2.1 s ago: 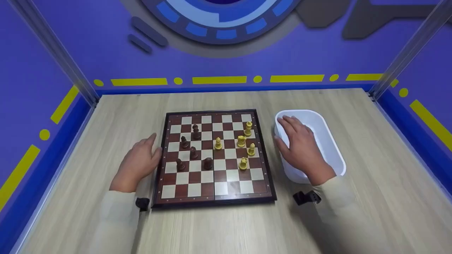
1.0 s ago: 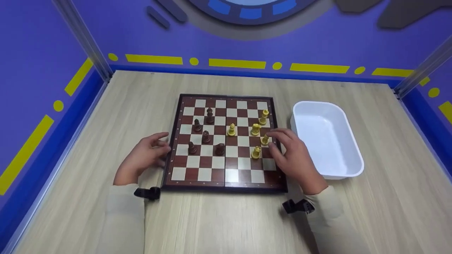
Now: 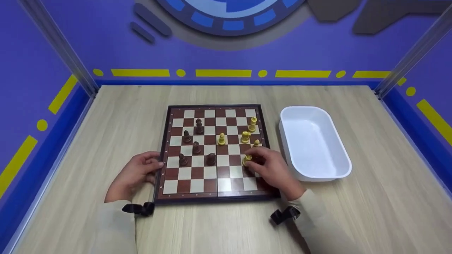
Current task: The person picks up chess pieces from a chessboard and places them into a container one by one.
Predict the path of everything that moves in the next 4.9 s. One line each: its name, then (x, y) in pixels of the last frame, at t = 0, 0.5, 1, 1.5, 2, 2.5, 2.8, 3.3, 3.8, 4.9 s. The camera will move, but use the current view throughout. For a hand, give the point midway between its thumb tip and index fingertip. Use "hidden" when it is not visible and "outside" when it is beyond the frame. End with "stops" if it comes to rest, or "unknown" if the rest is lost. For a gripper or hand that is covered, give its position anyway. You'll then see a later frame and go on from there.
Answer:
tall yellow chess piece: (246, 160) (247, 160) (250, 156) (258, 150) (270, 145) (279, 141) (284, 140) (292, 137) (296, 137) (295, 142)
right hand: (247, 161) (248, 160) (252, 156) (261, 150) (273, 144) (282, 139) (286, 138) (295, 135) (298, 135) (296, 141)

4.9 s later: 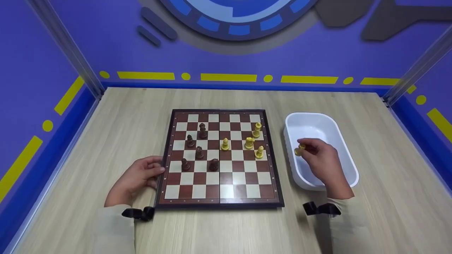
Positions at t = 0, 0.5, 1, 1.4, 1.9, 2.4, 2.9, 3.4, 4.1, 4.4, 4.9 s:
tall yellow chess piece: (300, 150) hidden hidden hidden hidden (320, 160) stops
right hand: (301, 148) (302, 147) (300, 147) (296, 145) (287, 143) (273, 144) (266, 147) (261, 149) stops

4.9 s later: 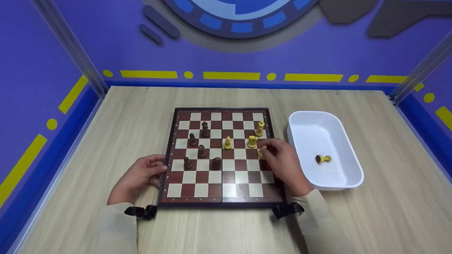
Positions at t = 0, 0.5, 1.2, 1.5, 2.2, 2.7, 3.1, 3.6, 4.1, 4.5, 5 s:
yellow chess pawn: (261, 152) (263, 149) (266, 147) (269, 146) (279, 142) (292, 138) (299, 136) (303, 137) (304, 138) (301, 142) (300, 145)
right hand: (264, 149) (265, 147) (268, 145) (270, 144) (283, 139) (295, 135) (304, 134) (307, 134) (307, 136) (306, 139) (304, 141)

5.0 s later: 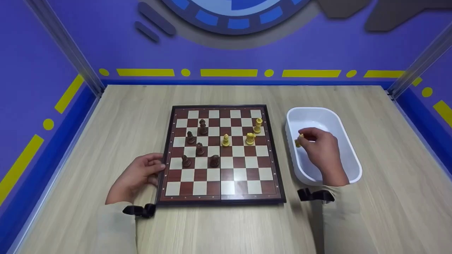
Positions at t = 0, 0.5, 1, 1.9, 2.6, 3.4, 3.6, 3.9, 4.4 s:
right hand: (302, 137) (303, 135) (299, 135) (272, 124) (263, 123) (259, 126) (259, 126) (262, 125) (267, 123)

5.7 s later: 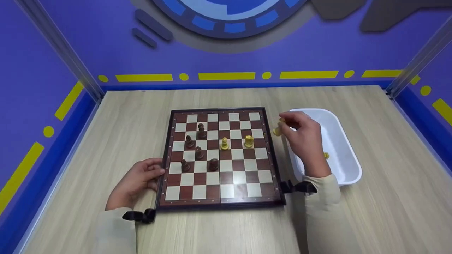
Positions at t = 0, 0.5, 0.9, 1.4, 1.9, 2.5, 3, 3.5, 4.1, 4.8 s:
yellow chess queen: (278, 128) (290, 125) (295, 124) (298, 126) (299, 129) (300, 133) stops
right hand: (282, 122) (294, 120) (299, 119) (302, 120) (302, 123) (302, 123) (296, 123) (284, 124) (274, 127) (262, 133)

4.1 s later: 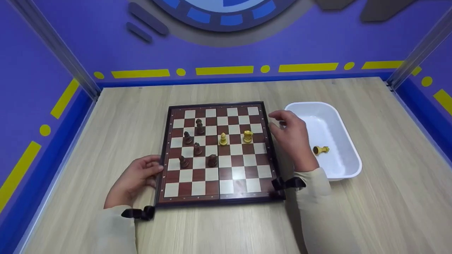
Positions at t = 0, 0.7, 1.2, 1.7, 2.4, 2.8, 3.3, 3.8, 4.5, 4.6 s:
yellow chess rook: (248, 137) (248, 137) (248, 137) (246, 137) (247, 138) (248, 135) (251, 132) (255, 131) (264, 132) (265, 132)
right hand: (273, 122) (261, 128) (252, 133) (247, 137) (248, 137) (250, 133) (252, 131) (258, 129) (265, 130) (266, 130)

